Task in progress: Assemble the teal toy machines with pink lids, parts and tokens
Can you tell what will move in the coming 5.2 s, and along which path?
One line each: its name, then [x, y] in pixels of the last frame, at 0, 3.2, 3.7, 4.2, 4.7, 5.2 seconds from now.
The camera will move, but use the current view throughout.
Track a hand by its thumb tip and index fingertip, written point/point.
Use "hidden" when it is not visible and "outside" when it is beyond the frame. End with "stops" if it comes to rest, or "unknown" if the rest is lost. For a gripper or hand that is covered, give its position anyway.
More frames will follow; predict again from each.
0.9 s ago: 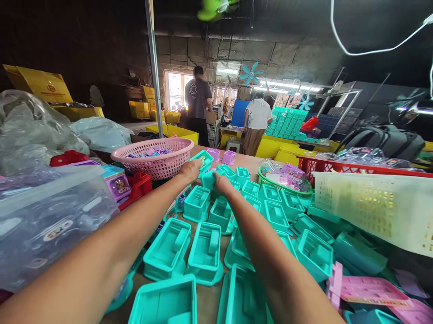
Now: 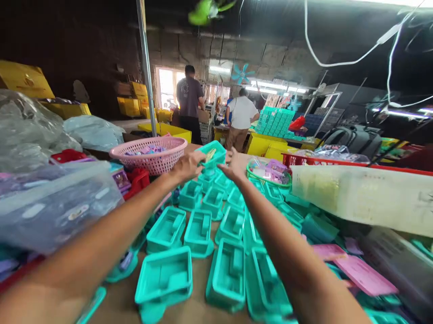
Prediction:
teal toy machine body with yellow sticks: [212, 156] outside outside outside outside outside
left hand: [203, 164]/[204, 162] outside/[214, 300] outside outside unknown

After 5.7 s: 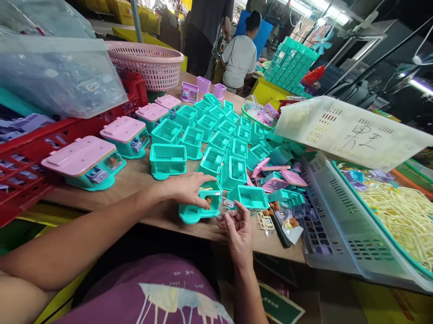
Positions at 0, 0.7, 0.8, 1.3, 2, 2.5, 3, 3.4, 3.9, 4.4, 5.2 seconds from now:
teal toy machine body with yellow sticks: [202, 202] [202, 201] [202, 202] [203, 202] [203, 203] [204, 203] [205, 203] [205, 202] [204, 204] [210, 210] [193, 197]
clear plastic window piece: [229, 206] [228, 204] [230, 209] [228, 202] [225, 199] [226, 200] [224, 201] [225, 199] [217, 199] hidden hidden
left hand: [209, 207]/[217, 180] [209, 203]/[216, 179] [209, 203]/[216, 179] [214, 200]/[213, 177] [216, 199]/[213, 178] [216, 201]/[216, 180] [217, 199]/[214, 178] [217, 198]/[214, 178] [214, 217]/[215, 178] [206, 226]/[215, 189] [195, 205]/[211, 180]
right hand: [228, 214]/[235, 203] [226, 217]/[232, 196] [231, 214]/[235, 201] [230, 204]/[232, 202] [225, 200]/[227, 196] [227, 199]/[227, 196] [226, 201]/[227, 196] [227, 199]/[229, 196] [218, 207]/[222, 194] [209, 223]/[214, 188] [206, 213]/[212, 187]

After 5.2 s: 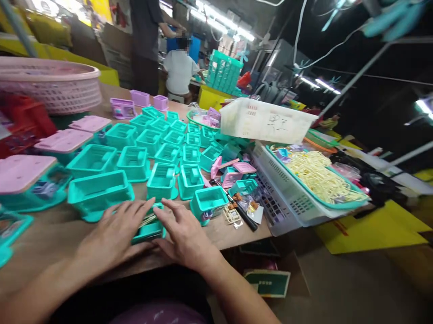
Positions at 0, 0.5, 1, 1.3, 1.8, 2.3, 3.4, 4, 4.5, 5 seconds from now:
teal toy machine body with yellow sticks: [149, 225] [137, 227] stops
left hand: [152, 233]/[163, 200] [242, 218]/[248, 213] [236, 199]/[234, 192] [235, 198]/[232, 194] [237, 198]/[236, 195] [240, 200]/[235, 194] [238, 210]/[236, 198] [242, 209]/[240, 201] [243, 204]/[239, 198] [247, 206]/[245, 201]
right hand: [164, 238]/[163, 207] [237, 215]/[241, 203] [232, 223]/[231, 217] [245, 215]/[248, 212] [241, 213]/[243, 205] [239, 214]/[241, 204] [241, 213]/[250, 201] stops

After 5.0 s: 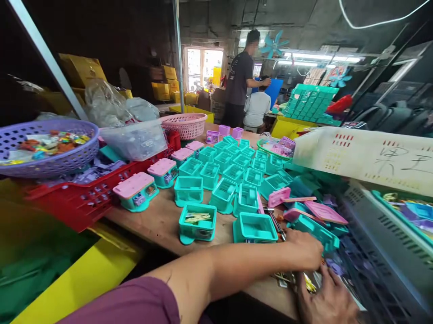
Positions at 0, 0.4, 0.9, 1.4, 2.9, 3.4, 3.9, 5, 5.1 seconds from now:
teal toy machine body with yellow sticks: [198, 222] [198, 222] [198, 223] [204, 217] [204, 214] [202, 212] stops
clear plastic window piece: [204, 234] [204, 234] [204, 234] [214, 215] [214, 216] [213, 214] [210, 208] stops
small purple plastic part: hidden hidden [207, 243] [208, 235] [203, 225] hidden hidden [212, 221] [206, 218]
left hand: [320, 267]/[317, 258] [279, 269]/[273, 264] [184, 234]/[198, 223] [195, 228]/[205, 207] [194, 233]/[206, 210] [188, 224]/[197, 208] [190, 218]/[195, 204] [194, 226]/[200, 200] [194, 227]/[201, 202]
right hand: [304, 272]/[323, 264] [265, 279]/[267, 263] [211, 246]/[210, 249] [206, 237]/[207, 239] [203, 229]/[201, 226] [199, 227]/[199, 228] [198, 223]/[201, 225] [210, 225]/[210, 223] [205, 223]/[204, 220]

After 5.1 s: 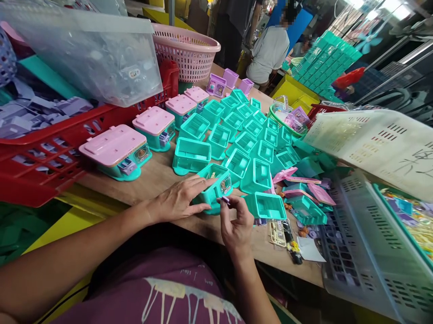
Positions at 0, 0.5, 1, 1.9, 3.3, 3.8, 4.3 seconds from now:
left hand: [209, 207]/[219, 180] [208, 206]/[217, 180] [207, 207]/[218, 182] [209, 208]/[220, 183] [209, 204]/[220, 185] [211, 208]/[225, 188] [214, 210]/[228, 193]
right hand: [224, 205]/[222, 202] [219, 203]/[219, 198] [217, 202]/[215, 202] [218, 203]/[215, 201] [216, 204]/[213, 200] [221, 206]/[220, 202] [222, 207]/[219, 207]

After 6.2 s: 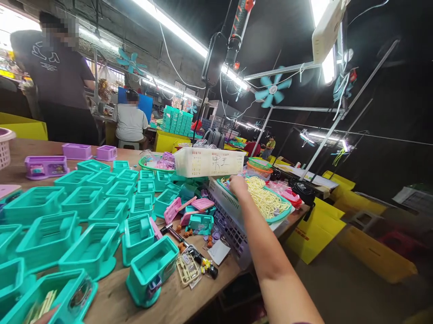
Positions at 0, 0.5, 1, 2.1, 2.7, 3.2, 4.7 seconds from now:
teal toy machine body with yellow sticks: hidden [52, 302] [52, 302] [86, 307] [71, 322] outside outside
clear plastic window piece: hidden hidden hidden hidden [62, 314] outside outside
purple plastic chute: hidden hidden hidden [138, 299] outside outside outside
right hand: [229, 183]/[230, 182] [225, 184]/[229, 183] [227, 180]/[229, 182] [137, 305]/[138, 284] outside outside outside

